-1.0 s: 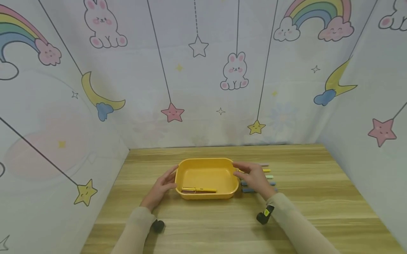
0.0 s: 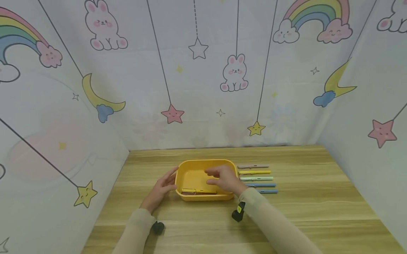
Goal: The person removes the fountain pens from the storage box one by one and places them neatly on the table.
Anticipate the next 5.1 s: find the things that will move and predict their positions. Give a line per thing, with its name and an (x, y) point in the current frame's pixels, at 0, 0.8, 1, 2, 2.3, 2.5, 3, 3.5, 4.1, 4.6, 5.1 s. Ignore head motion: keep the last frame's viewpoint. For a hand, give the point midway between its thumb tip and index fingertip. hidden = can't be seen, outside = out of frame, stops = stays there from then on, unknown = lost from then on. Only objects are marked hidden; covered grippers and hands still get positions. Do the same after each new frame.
yellow fountain pen: (199, 190) (199, 190) (199, 190) (199, 190) (199, 190) (199, 190) (201, 187) (201, 183) (202, 177) (206, 176) (209, 172)
right hand: (202, 175) (200, 186) (201, 186) (201, 187) (202, 187) (202, 187) (202, 184) (202, 180) (204, 174) (207, 171) (211, 169)

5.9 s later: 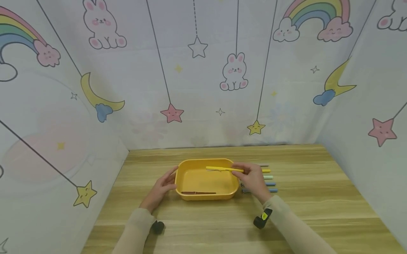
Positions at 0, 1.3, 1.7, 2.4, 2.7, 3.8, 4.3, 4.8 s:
yellow fountain pen: (225, 169) (251, 181) (256, 188) (261, 194) stops
right hand: (228, 167) (253, 179) (258, 185) (263, 191) (262, 195) stops

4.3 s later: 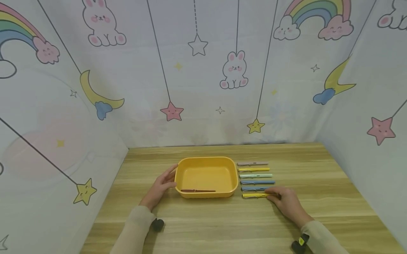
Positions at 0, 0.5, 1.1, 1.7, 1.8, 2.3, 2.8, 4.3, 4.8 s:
right hand: (261, 193) (261, 193) (258, 181) (235, 169) (230, 169) (211, 171) (202, 179) (203, 188) (202, 187)

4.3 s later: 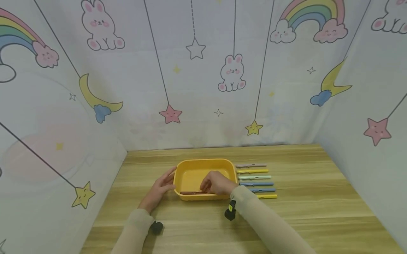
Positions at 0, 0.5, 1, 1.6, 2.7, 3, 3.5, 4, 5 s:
dark red fountain pen: (197, 193) (197, 193) (198, 191) (198, 188) (207, 172) (212, 170) (221, 168) (238, 164) (250, 176)
right hand: (202, 190) (201, 189) (200, 188) (199, 184) (208, 171) (213, 170) (222, 169) (238, 166) (252, 176)

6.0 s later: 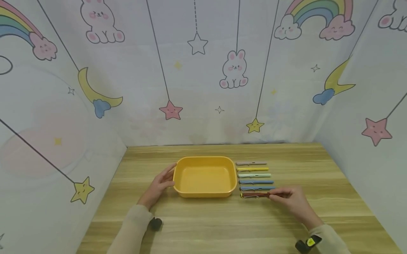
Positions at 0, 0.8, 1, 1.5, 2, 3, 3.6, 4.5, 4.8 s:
dark red fountain pen: (262, 195) (259, 203) (259, 205) (260, 204) (259, 204) (252, 205) stops
right hand: (263, 193) (261, 201) (261, 202) (261, 202) (261, 202) (261, 194) (251, 184) (225, 176) (218, 175)

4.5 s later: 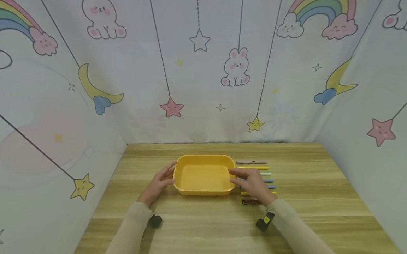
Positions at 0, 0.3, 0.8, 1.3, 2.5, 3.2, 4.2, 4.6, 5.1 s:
right hand: (226, 174) (219, 173) (209, 173) (200, 176) (199, 185) (200, 186) (197, 185) (197, 183) (197, 181)

